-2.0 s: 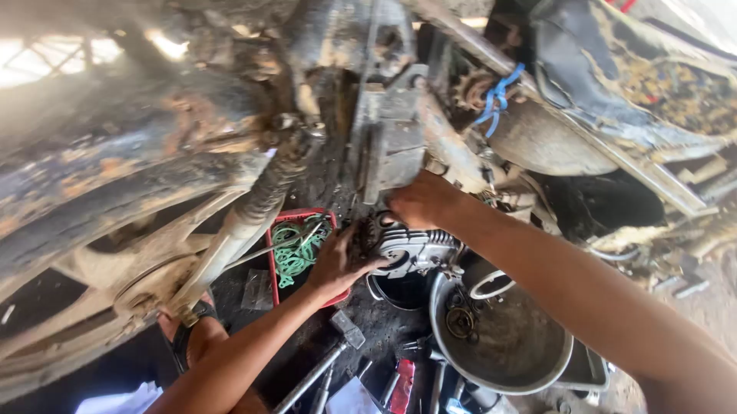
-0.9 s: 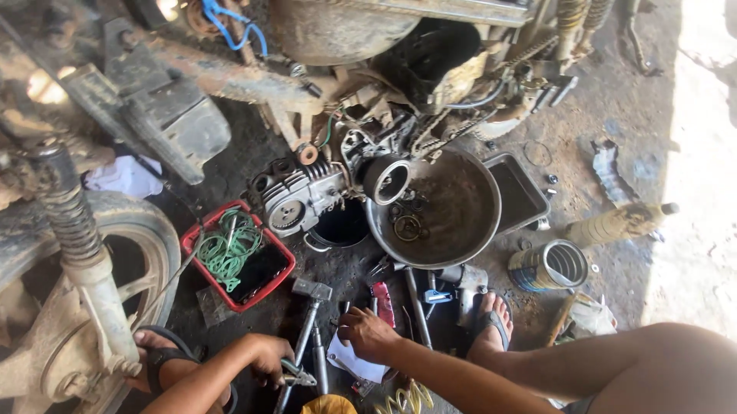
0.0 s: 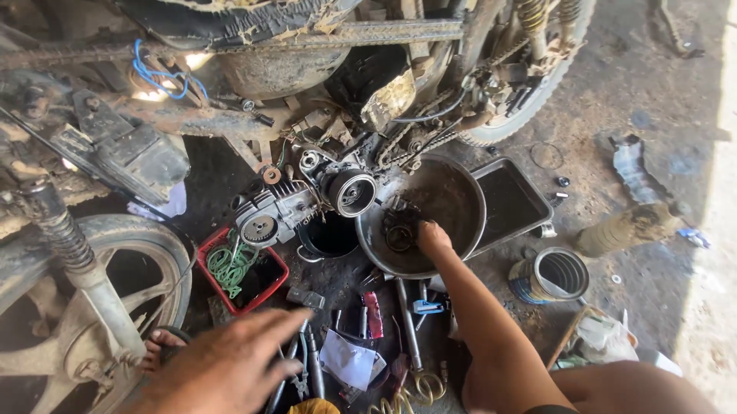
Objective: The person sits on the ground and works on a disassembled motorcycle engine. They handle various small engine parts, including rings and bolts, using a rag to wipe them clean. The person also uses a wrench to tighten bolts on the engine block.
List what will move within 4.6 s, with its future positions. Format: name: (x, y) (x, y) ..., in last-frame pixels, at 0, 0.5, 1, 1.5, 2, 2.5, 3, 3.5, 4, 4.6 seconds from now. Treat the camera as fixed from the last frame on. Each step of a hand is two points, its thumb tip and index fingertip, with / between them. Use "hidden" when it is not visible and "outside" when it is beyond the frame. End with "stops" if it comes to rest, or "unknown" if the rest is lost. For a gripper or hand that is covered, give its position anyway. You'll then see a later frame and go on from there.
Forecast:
round metal engine cap: hidden hidden hidden hidden (367, 243) (308, 295) (283, 306) (281, 315) (246, 299) (239, 299)
yellow rag: (313, 408) (313, 408) (313, 408) (313, 408) (313, 408) (313, 408) (313, 408) (313, 408) (313, 408) outside
left hand: (296, 367)/(301, 311) (310, 356)/(317, 315) (327, 352)/(337, 313) (330, 349)/(336, 310) (303, 331)/(303, 297) (308, 325)/(305, 274) (284, 335)/(277, 292) (284, 347)/(275, 301) (255, 313)/(241, 276) (248, 321)/(234, 279)
right hand: (423, 230)/(422, 229) (419, 239)/(419, 234) (414, 242)/(417, 238) (396, 223)/(391, 218) (369, 240)/(370, 234) (314, 297)/(308, 278) (300, 292)/(292, 290) (285, 296)/(284, 294) (285, 311)/(284, 300) outside

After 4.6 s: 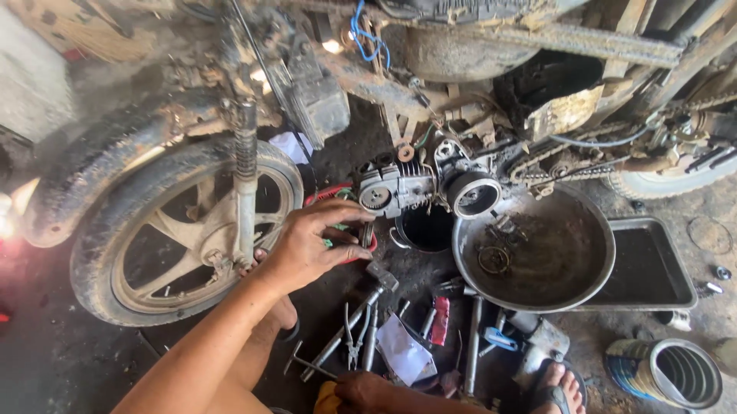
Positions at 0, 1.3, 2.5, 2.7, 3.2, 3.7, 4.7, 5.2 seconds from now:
round metal engine cap: (367, 235) hidden hidden hidden (380, 254) (388, 251) (391, 250) (372, 236)
yellow rag: (328, 398) (413, 344) (395, 309) (401, 310) (402, 289) (408, 332) stops
crumpled sealant tube with nozzle: (504, 224) (504, 224) (504, 224) (504, 224) (504, 224) (504, 224) (500, 224) (534, 237)
left hand: (368, 256)/(370, 216) (363, 291)/(373, 282) (375, 264)/(381, 254) (374, 266)/(381, 252) (368, 252)/(378, 238) (370, 251)/(381, 238) (379, 250)/(383, 240) (356, 237)/(366, 227)
right hand: (342, 412)/(341, 398) (408, 266)/(394, 261) (396, 268)/(403, 251) (394, 272)/(404, 248) (398, 274)/(399, 243) (385, 306)/(390, 297) (505, 230)/(513, 228) (524, 245)/(551, 241)

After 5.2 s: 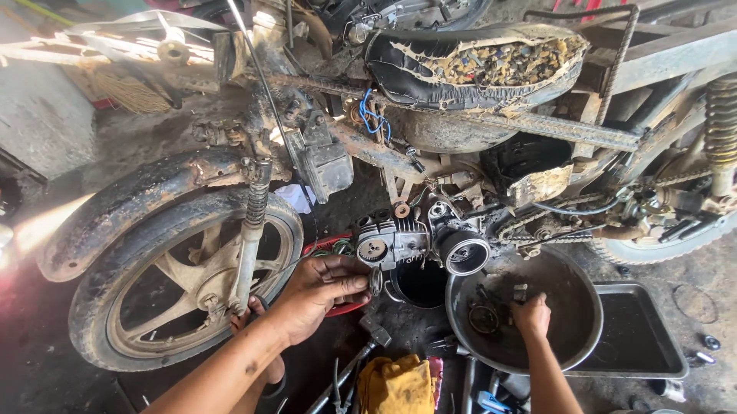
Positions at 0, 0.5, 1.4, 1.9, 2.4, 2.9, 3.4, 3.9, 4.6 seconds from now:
round metal engine cap: (375, 282) (395, 294) (393, 338) (393, 340) (392, 347) (401, 331) (406, 310) (409, 301) (414, 302)
crumpled sealant tube with nozzle: (521, 294) (591, 269) (444, 334) (438, 335) (444, 332) (471, 339) (490, 359) (477, 382) (455, 379)
left hand: (362, 282)/(369, 274) (385, 295)/(392, 285) (386, 338)/(394, 325) (386, 343)/(397, 330) (387, 350)/(394, 336) (387, 333)/(400, 315) (394, 313)/(404, 301) (394, 306)/(402, 293) (403, 311)/(403, 294)
right hand: (511, 302)/(536, 299) (580, 260)/(581, 249) (454, 310)/(459, 287) (451, 312)/(454, 286) (455, 310)/(456, 286) (480, 314)/(477, 299) (490, 331)/(488, 319) (472, 346)/(475, 343) (457, 343)/(469, 336)

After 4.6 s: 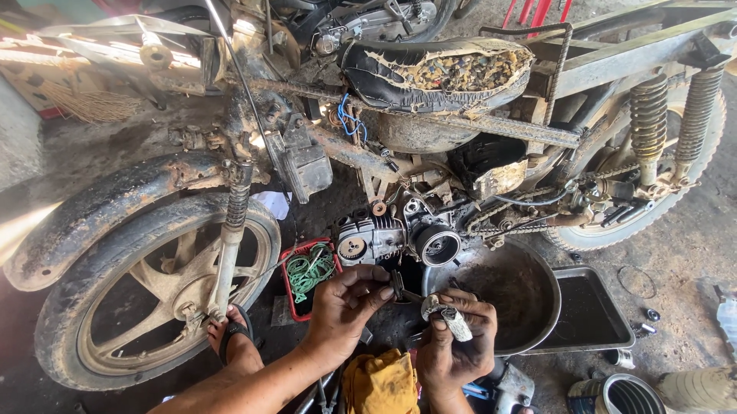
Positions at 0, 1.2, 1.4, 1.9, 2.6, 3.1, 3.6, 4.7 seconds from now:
round metal engine cap: (397, 285) (399, 311) (395, 316) (395, 321) (388, 302) (398, 312) (391, 308) (390, 323)
crumpled sealant tube with nozzle: (442, 310) (458, 282) (449, 283) (445, 282) (435, 285) (457, 298) (450, 288) (432, 290)
left hand: (388, 294)/(387, 278) (387, 318)/(391, 302) (383, 320)/(392, 298) (385, 316)/(396, 300) (376, 301)/(388, 284) (385, 309)/(395, 293) (379, 305)/(391, 291) (379, 318)/(393, 302)
right hand: (439, 314)/(448, 309) (469, 280)/(470, 269) (460, 282)/(458, 266) (457, 282)/(453, 266) (449, 280)/(442, 268) (460, 301)/(460, 292) (459, 289)/(457, 272) (445, 285)/(437, 275)

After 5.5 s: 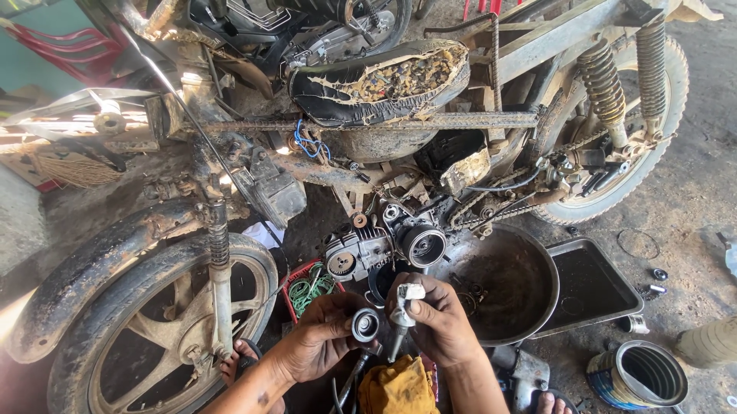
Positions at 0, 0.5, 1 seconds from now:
round metal engine cap: (365, 324) (331, 317) (345, 272)
crumpled sealant tube with nozzle: (403, 310) (430, 285) (446, 268)
left hand: (353, 322)/(369, 308) (320, 312)/(342, 296) (334, 282)/(338, 269)
right hand: (411, 304)/(400, 298) (439, 273)/(420, 269) (462, 256)/(444, 250)

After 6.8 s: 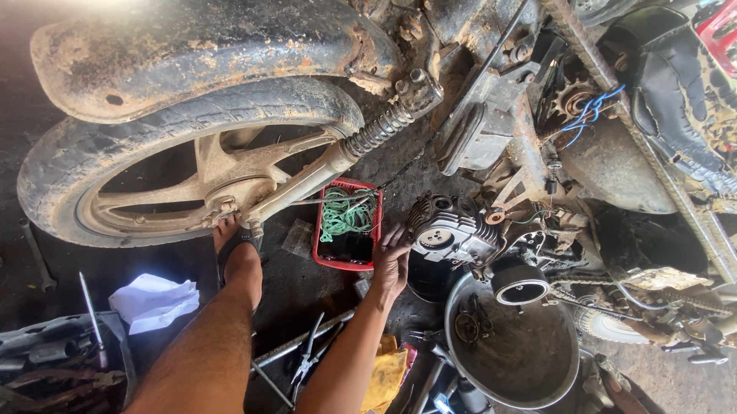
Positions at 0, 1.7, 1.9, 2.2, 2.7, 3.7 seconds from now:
crumpled sealant tube with nozzle: hidden (583, 374) (587, 384) (607, 390) (644, 413) outside
left hand: (404, 237)/(400, 227) (405, 232)/(409, 231) (406, 237)/(408, 230) (401, 243)/(401, 234) (419, 260)/(419, 255) (482, 344)/(474, 337)

